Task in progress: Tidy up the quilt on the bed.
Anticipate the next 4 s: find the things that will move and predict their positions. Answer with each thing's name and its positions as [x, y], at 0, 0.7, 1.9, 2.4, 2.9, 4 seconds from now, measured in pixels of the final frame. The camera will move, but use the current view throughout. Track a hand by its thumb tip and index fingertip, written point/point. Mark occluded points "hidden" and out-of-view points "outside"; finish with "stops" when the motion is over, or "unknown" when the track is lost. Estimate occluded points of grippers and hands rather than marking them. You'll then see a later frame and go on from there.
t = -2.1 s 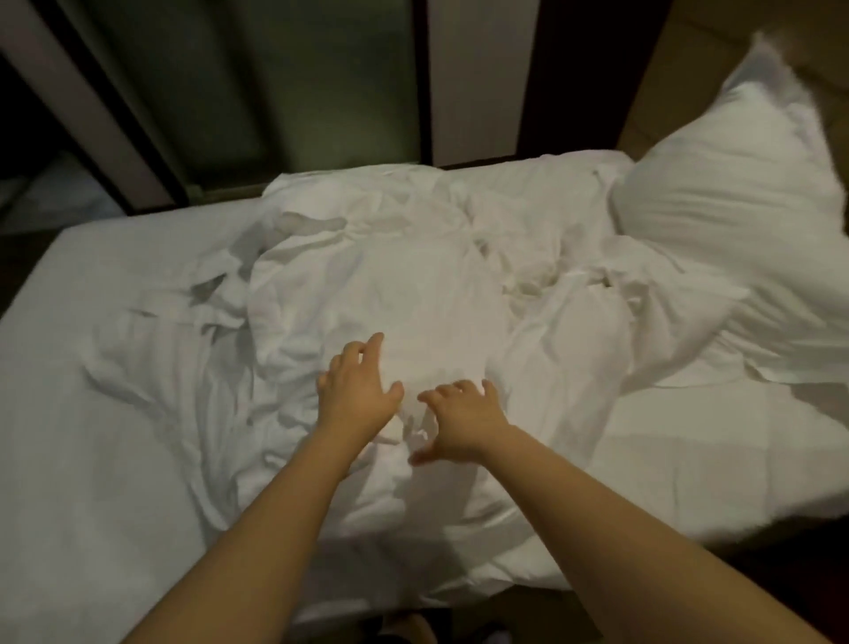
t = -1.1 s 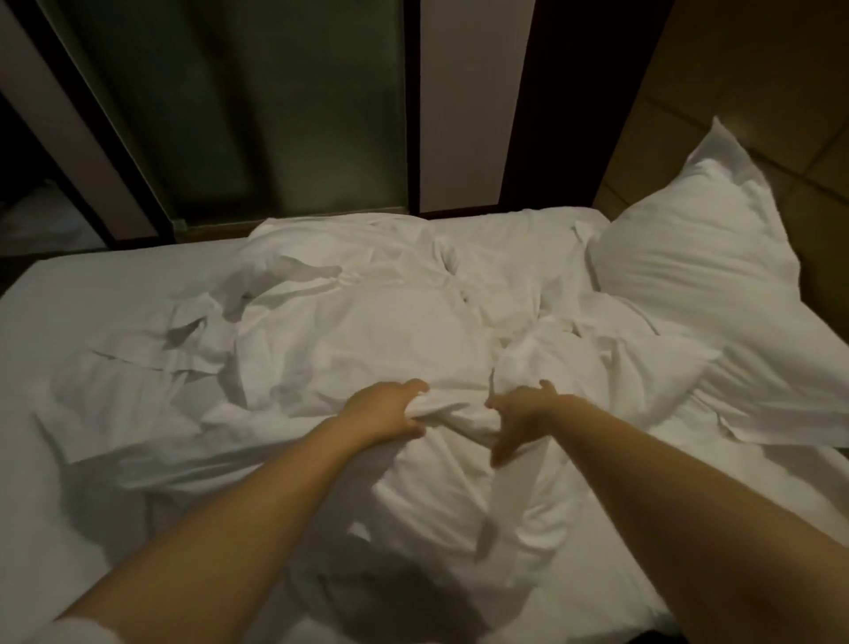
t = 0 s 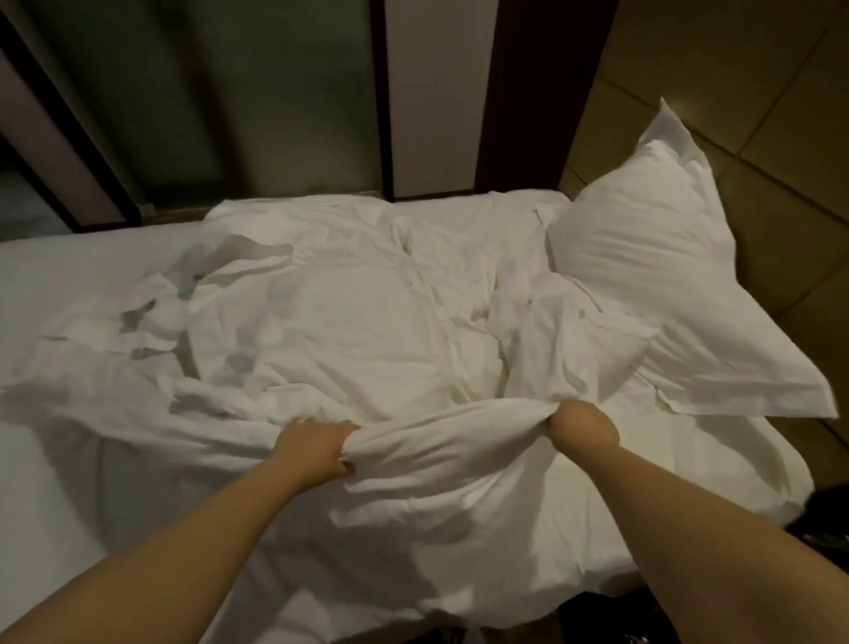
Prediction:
white quilt: [352, 392] [421, 300] [344, 345] [419, 341] [372, 352] [400, 255]
left hand: [361, 461]/[358, 423] [423, 129]/[426, 156] [300, 381]/[284, 350] [436, 274]/[425, 267] [375, 378]/[358, 361] [385, 248]/[346, 197]
right hand: [561, 427]/[557, 422] [666, 130]/[685, 117] [421, 272]/[413, 271] [549, 297]/[550, 284] [394, 344]/[409, 296] [489, 133]/[484, 140]

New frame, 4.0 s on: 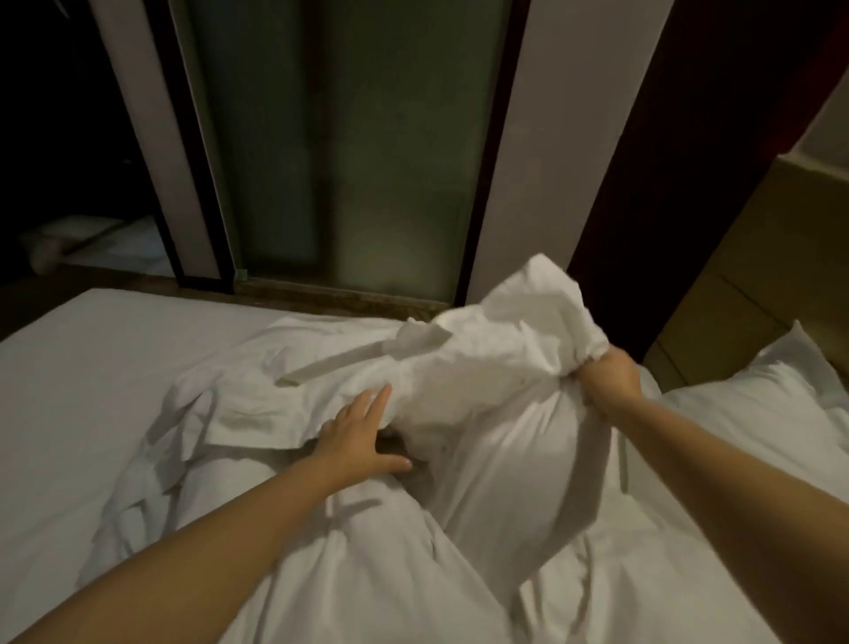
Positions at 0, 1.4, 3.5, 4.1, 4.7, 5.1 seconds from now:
white quilt: [431, 465] [395, 483] [393, 489] [206, 513] outside [385, 526]
left hand: [413, 457]/[388, 379] [304, 522]/[259, 486] [290, 577]/[294, 567] outside outside outside
right hand: [574, 353]/[567, 356] [304, 596]/[354, 500] [518, 523]/[521, 529] [238, 563]/[265, 576] outside outside

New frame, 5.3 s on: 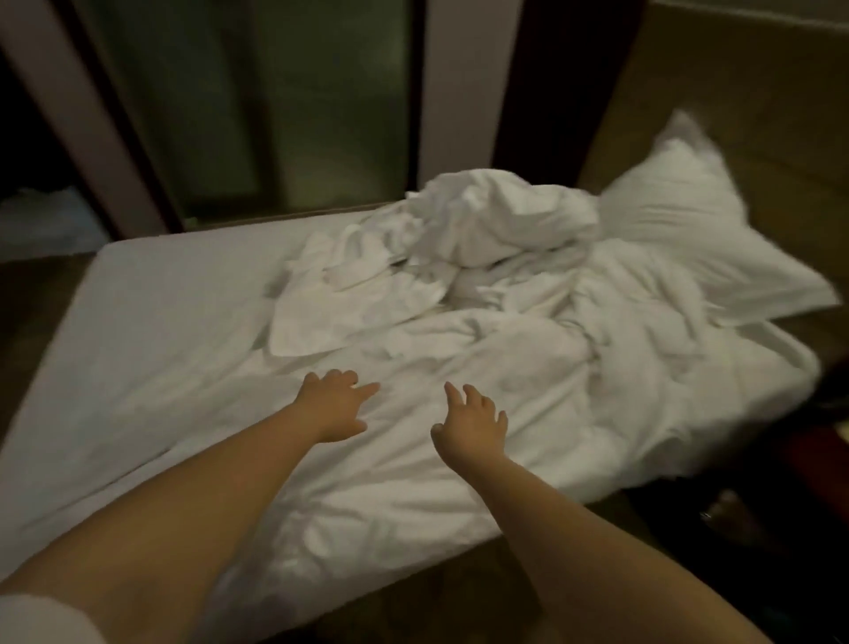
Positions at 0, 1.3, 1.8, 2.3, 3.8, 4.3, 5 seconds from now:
white quilt: [458, 352] [458, 352] [609, 244] [632, 245] [644, 245] [669, 260] [448, 381]
left hand: [372, 418]/[382, 375] [664, 275]/[658, 260] [663, 252]/[638, 251] [695, 256]/[686, 241] [733, 260]/[733, 247] [795, 286]/[765, 255] [778, 325]/[755, 297]
right hand: [442, 419]/[450, 376] [691, 268]/[694, 255] [673, 255]/[658, 266] [758, 257]/[778, 241] [731, 242]/[724, 255] outside [810, 323]/[812, 323]

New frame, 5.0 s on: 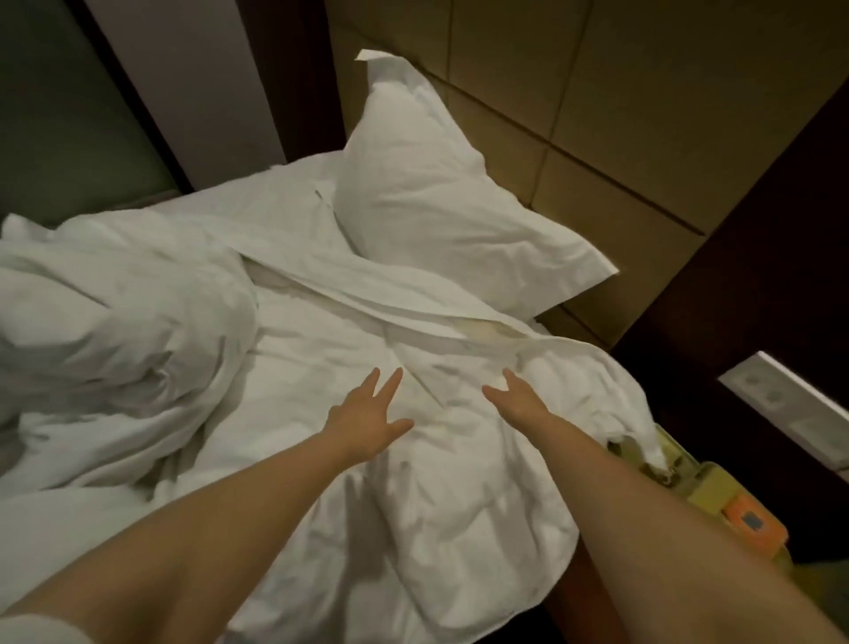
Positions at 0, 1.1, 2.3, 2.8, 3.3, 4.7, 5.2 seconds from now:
white quilt: [285, 398] [285, 398] [66, 401] [0, 448] outside [116, 395] [57, 224]
left hand: [414, 416]/[399, 363] outside outside outside outside [27, 272]/[35, 265] unknown
right hand: [481, 384]/[503, 368] [17, 343]/[32, 275] [16, 440]/[48, 397] [103, 306]/[137, 312] outside [53, 292]/[81, 257] unknown

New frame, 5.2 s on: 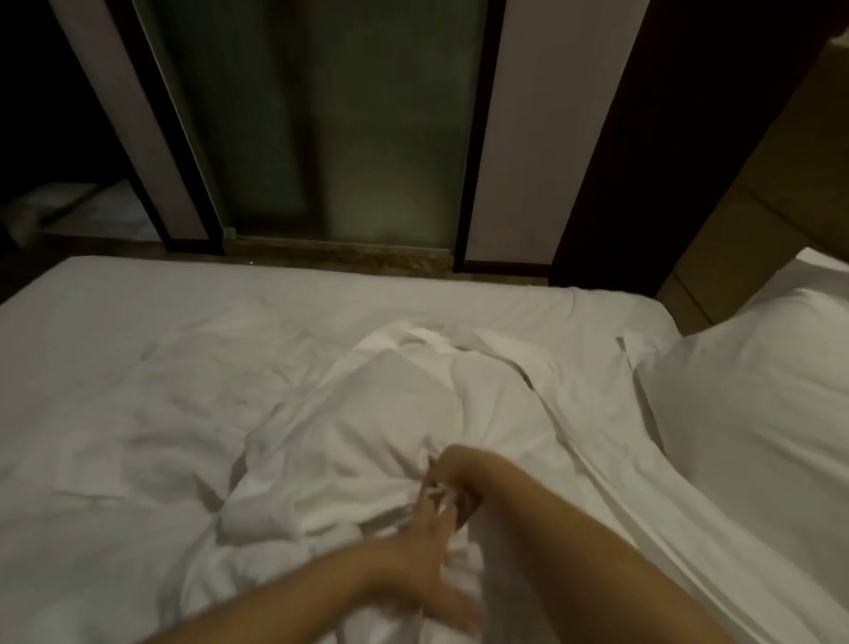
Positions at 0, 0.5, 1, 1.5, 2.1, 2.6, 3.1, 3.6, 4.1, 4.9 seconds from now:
white quilt: [496, 372] [582, 169] [547, 339] [547, 339] [327, 437] [341, 436] [275, 403] [240, 399] [241, 403] [18, 271]

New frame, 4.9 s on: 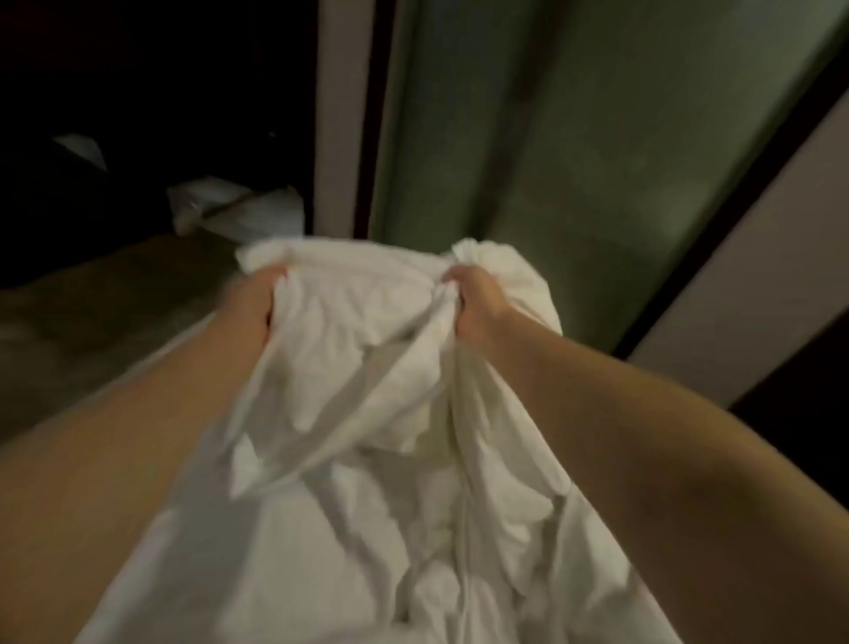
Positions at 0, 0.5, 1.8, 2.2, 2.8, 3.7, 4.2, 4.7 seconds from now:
white quilt: [398, 451] [335, 509] hidden hidden outside outside outside outside
left hand: [296, 261]/[290, 280] [273, 313]/[220, 295] unknown
right hand: [439, 284]/[439, 281] [361, 320]/[387, 310] unknown

